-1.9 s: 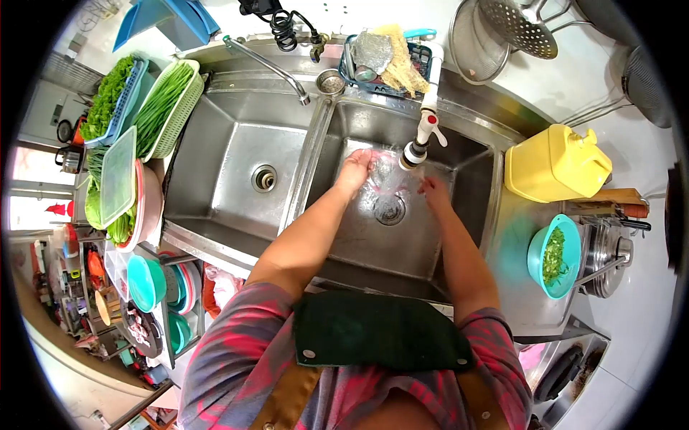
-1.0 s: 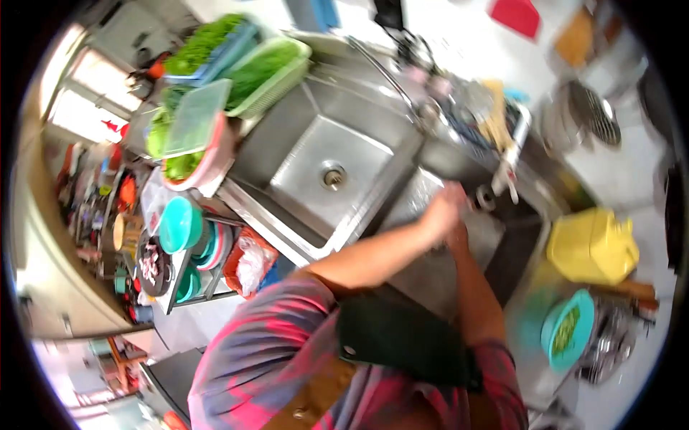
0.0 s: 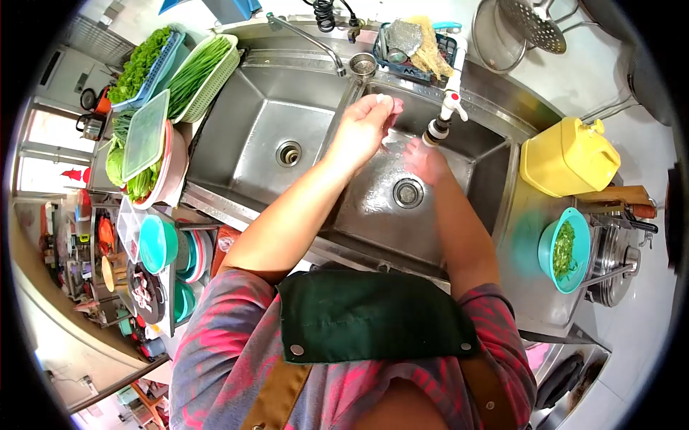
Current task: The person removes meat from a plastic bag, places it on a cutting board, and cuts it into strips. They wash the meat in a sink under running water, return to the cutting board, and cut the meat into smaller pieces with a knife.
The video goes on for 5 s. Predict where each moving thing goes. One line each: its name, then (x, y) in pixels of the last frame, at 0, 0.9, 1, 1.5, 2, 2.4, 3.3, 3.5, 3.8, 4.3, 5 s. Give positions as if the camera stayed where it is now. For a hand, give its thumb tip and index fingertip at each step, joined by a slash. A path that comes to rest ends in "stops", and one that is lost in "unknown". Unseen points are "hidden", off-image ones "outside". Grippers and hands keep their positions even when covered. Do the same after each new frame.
cleaver with black handle: hidden hidden hidden hidden (121, 291) (124, 287) (130, 307) (125, 292) (127, 295) (123, 281) (128, 287)
single strip of pink raw meat: (401, 129) (190, 222) (161, 254) (107, 324) (107, 308) (143, 303) (115, 306) (106, 306) (112, 308) (139, 299) (141, 305)
bunch of long raw meat strips: (141, 293) (141, 293) (141, 293) (141, 293) (141, 293) (141, 293) (135, 287) (132, 279) (129, 275) (134, 276) (135, 271)
left hand: (387, 98)/(398, 108) (187, 226)/(179, 196) (152, 249)/(140, 227) (103, 317)/(102, 316) (101, 312)/(101, 312) (145, 314)/(148, 318) (113, 302)/(112, 303) (105, 304)/(104, 305) (113, 306)/(113, 308) (146, 306)/(144, 307) (140, 313)/(139, 310)
right hand: (428, 139)/(411, 140) (453, 163)/(465, 152) (399, 178)/(408, 161) (207, 279)/(199, 269) (139, 294)/(135, 290) (140, 287)/(137, 281) (144, 304)/(141, 297) (139, 290)/(136, 283) (138, 290)/(134, 281) (139, 282)/(135, 271) (145, 287)/(142, 279)

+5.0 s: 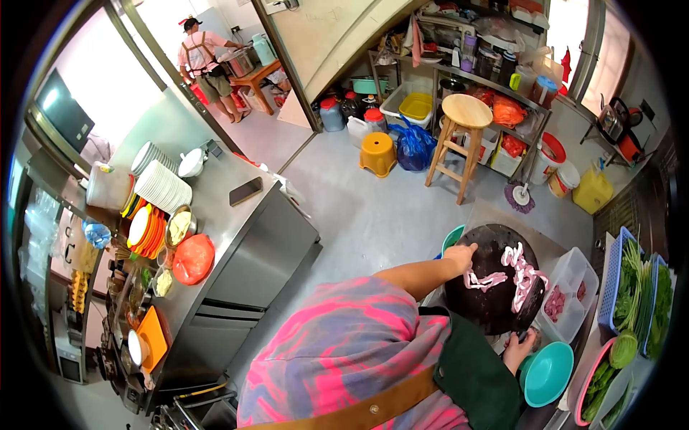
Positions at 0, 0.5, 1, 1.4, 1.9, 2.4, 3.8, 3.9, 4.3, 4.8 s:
cleaver with black handle: (531, 309) (519, 313) (502, 298) (501, 274) (497, 300) (496, 294) (496, 270) (496, 275) (489, 300) (496, 301)
single strip of pink raw meat: (483, 281) (478, 279) (468, 274) (463, 271) (472, 278) (471, 281) (487, 279) (486, 281) (485, 282) (466, 282)
left hand: (469, 264)/(469, 258) (462, 292)/(464, 287) (479, 288)/(481, 284) (483, 289)/(485, 286) (475, 294)/(479, 288) (469, 289)/(473, 281) (479, 288)/(481, 285) (479, 289)/(481, 283) (469, 288)/(470, 285) (452, 292)/(458, 280)
right hand: (515, 334)/(525, 328) (507, 335)/(513, 332) (496, 313)/(503, 309) (497, 293)/(504, 291) (488, 323)/(496, 323) (487, 314)/(494, 314) (488, 291)/(494, 292) (487, 298)/(493, 297) (477, 320)/(485, 320) (482, 323)/(489, 324)

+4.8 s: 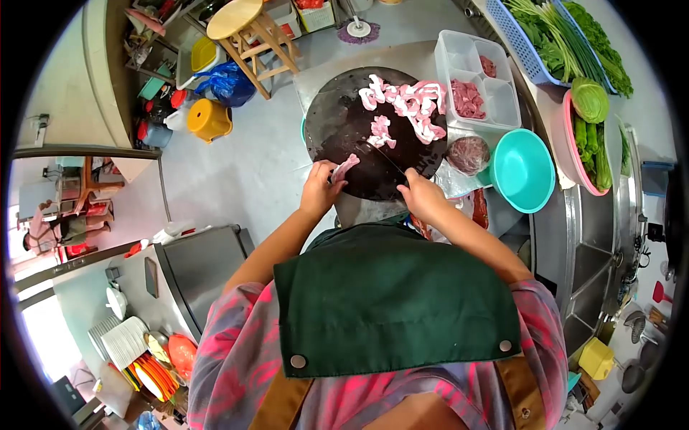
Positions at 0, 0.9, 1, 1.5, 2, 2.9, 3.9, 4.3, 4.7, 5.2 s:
cleaver with black handle: (389, 160) (386, 145) (384, 151) (396, 163) (378, 171) (396, 150) (530, 181) (504, 149) (486, 155) (473, 152)
single strip of pink raw meat: (355, 156) (363, 157) (363, 155) (367, 152) (371, 140) (377, 135) (456, 60) stops
bunch of long raw meat strips: (409, 104) (409, 104) (409, 104) (409, 104) (409, 104) (409, 104) (410, 110) (399, 116) (398, 103) (425, 62)
left hand: (344, 185)/(336, 170) (363, 171)/(354, 151) (362, 178)/(353, 156) (348, 172)/(348, 170) (360, 178)/(362, 173) (392, 127)/(383, 116) (424, 106)/(422, 83) (388, 112)/(372, 107) (375, 85)/(367, 69) (403, 39)/(412, 27)
right hand: (400, 189)/(409, 181) (402, 173)/(413, 168) (402, 181)/(413, 174) (412, 189)/(422, 183) (394, 192)/(402, 186) (385, 170)/(389, 167) (520, 207)/(522, 202) (497, 184)/(500, 182) (482, 191)/(487, 191) (470, 188)/(476, 189)

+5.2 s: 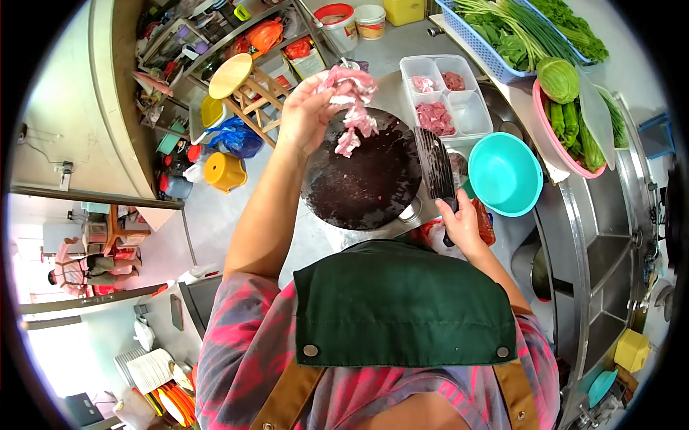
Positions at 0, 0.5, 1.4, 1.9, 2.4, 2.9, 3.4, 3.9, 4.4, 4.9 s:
cleaver with black handle: (435, 168) (426, 177) (376, 161) (343, 178) (337, 182) (339, 176) (346, 171) (353, 167) (365, 144) (359, 165)
bunch of long raw meat strips: (351, 102) (363, 164) (346, 168) (354, 170) (345, 174) (341, 176) (344, 172) (341, 172) (331, 173) (324, 187)
left hand: (329, 88)/(337, 74) (331, 165)/(331, 167) (309, 179)/(310, 173) (316, 199)/(312, 196) (303, 193)/(307, 194) (321, 214)/(317, 209) (320, 215)/(323, 211) (316, 224)/(316, 219) (292, 196)/(292, 189) (235, 198)/(254, 184)
right hand: (438, 203)/(446, 203) (433, 206)/(443, 203) (397, 183)/(404, 176) (364, 194)/(372, 185) (359, 198)/(367, 189) (361, 193)/(366, 183) (347, 186)/(348, 183) (368, 175)/(372, 166) (386, 160)/(390, 152) (381, 175)/(384, 164)

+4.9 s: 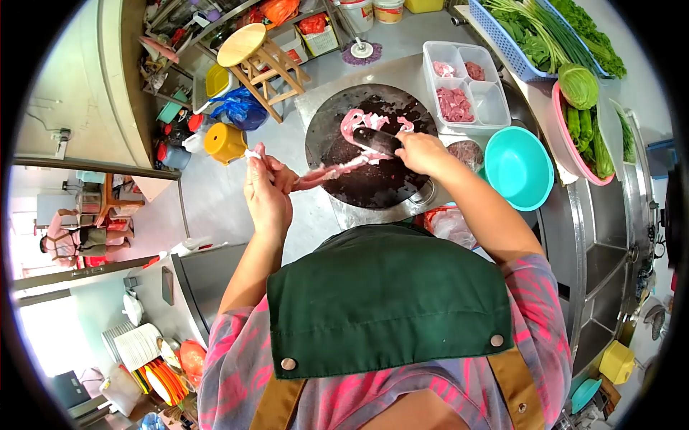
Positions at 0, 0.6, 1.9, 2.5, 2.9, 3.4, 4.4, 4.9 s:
cleaver with black handle: (377, 141) (382, 133) (457, 105) (451, 122) (409, 152) (397, 150) (365, 131) (380, 162)
bunch of long raw meat strips: (347, 156) (339, 166) (363, 68) (334, 171) (357, 161) (354, 154) (351, 153) (356, 159)
left hand: (248, 160)/(270, 146) (174, 158)/(224, 141) unknown
right hand: (400, 153)/(402, 143) (402, 150)/(403, 139) (467, 127)/(472, 122) (462, 148)/(467, 144) (419, 172)/(425, 165) (416, 172)/(417, 166) (389, 157)/(391, 153) (397, 184)/(403, 178)

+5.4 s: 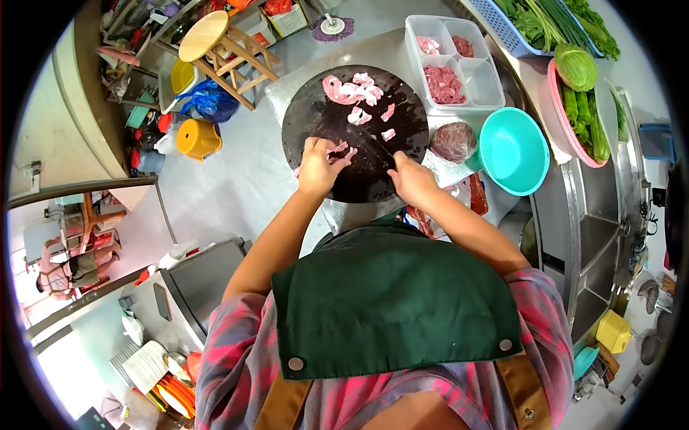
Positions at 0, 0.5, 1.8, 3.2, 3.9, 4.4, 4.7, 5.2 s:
cleaver with black handle: (377, 145) (324, 140) (388, 125) (372, 148) (393, 123) (390, 140) (389, 141) (384, 144)
bunch of long raw meat strips: (336, 156) (327, 151) (340, 164) (339, 152) (350, 163) (359, 142) (357, 143) (350, 144)
left hand: (342, 163)/(333, 149) (330, 159)/(327, 151) (349, 134)/(350, 117) (359, 160)/(355, 152) (367, 133)/(363, 126) (368, 155)/(359, 152) (363, 146)/(360, 140) (366, 151)/(364, 147)
right hand: (388, 173)/(395, 167) (347, 163)/(349, 158) (407, 153)/(415, 140) (396, 166)/(400, 158) (409, 149)/(415, 138) (408, 159)/(415, 150) (406, 161)/(414, 154) (405, 163)/(411, 156)

